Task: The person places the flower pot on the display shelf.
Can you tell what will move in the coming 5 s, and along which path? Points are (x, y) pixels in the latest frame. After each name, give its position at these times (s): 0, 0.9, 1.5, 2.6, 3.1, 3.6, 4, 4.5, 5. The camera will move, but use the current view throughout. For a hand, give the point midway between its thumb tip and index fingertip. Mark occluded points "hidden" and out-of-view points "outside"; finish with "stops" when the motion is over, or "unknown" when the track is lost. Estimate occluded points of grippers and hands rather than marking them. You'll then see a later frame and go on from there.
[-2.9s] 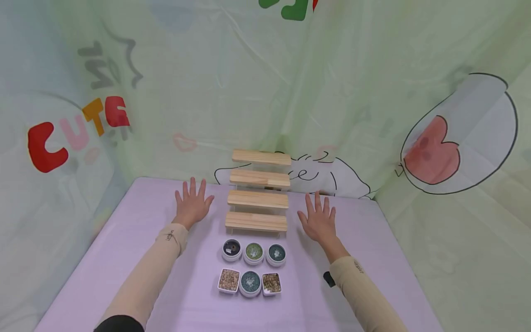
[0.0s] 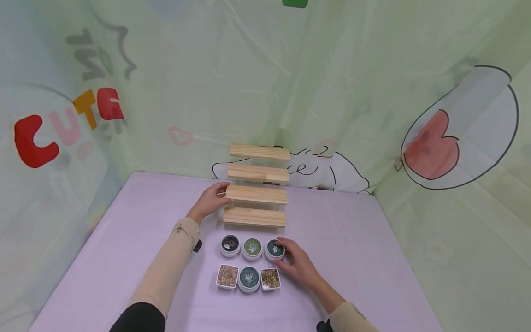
round white pot with teal succulent: (275, 250) (275, 210) (266, 174) (255, 150) (251, 147) stops
right hand: (287, 252) (286, 212) (278, 176) (265, 150) (262, 146) (260, 144) (260, 145) (262, 146) (271, 155)

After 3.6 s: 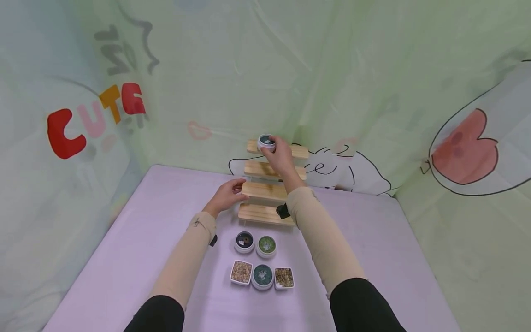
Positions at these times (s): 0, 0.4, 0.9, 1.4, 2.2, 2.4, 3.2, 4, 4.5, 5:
square white pot with brown gravel: (284, 279) (284, 279) (284, 279) (284, 279) (284, 279) (284, 279) (284, 279) (285, 279) (287, 265) (293, 232)
right hand: (278, 142) (278, 142) (280, 143) (288, 153) (292, 193) (293, 209) (292, 276) (295, 282) (298, 268) (304, 237)

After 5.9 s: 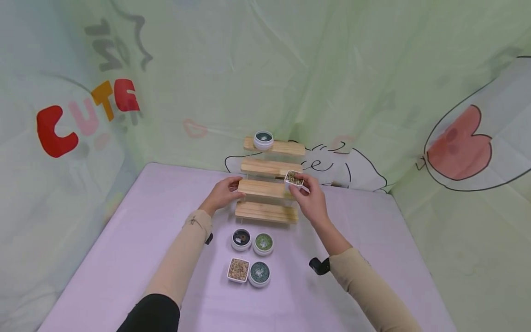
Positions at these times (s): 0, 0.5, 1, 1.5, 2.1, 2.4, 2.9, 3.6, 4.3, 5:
square white pot with brown gravel: (295, 179) (296, 160) (296, 147) (293, 143) stops
right hand: (305, 181) (307, 160) (306, 147) (304, 143) (302, 142) (302, 142) (302, 141) (292, 164) (282, 209) (276, 241)

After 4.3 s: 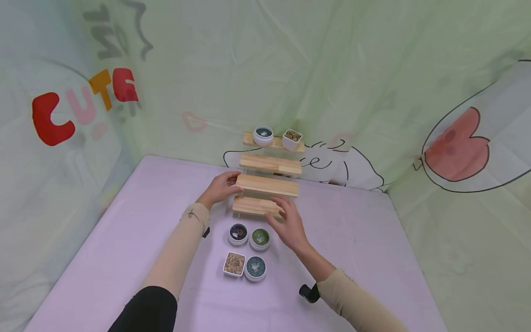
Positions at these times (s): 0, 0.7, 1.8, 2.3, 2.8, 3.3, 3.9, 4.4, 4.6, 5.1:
round white pot with green succulent: (260, 239) (260, 239) (262, 231) (265, 213) (268, 188) (269, 166) (266, 161) (263, 159) stops
right hand: (280, 206) (274, 237) (272, 234) (276, 215) (279, 191) (279, 169) (277, 162) stops

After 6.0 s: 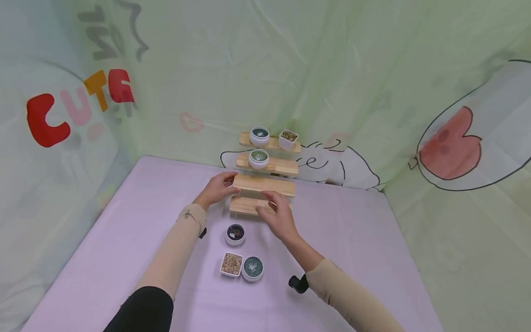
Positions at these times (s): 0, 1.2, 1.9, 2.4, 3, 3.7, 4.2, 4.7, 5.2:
round white pot with teal succulent: (253, 268) (253, 268) (255, 264) (259, 252) (268, 233) (286, 188) (288, 173) (286, 166) (284, 163)
right hand: (271, 200) (266, 273) (266, 267) (270, 255) (279, 236) (296, 190) (298, 174) (296, 168) (295, 164)

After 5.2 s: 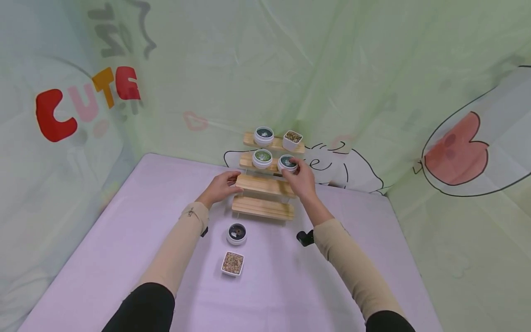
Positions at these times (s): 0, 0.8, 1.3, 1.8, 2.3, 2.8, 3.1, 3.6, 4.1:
right hand: (298, 165) (297, 171) (288, 192) (266, 224) (254, 248) (247, 264) stops

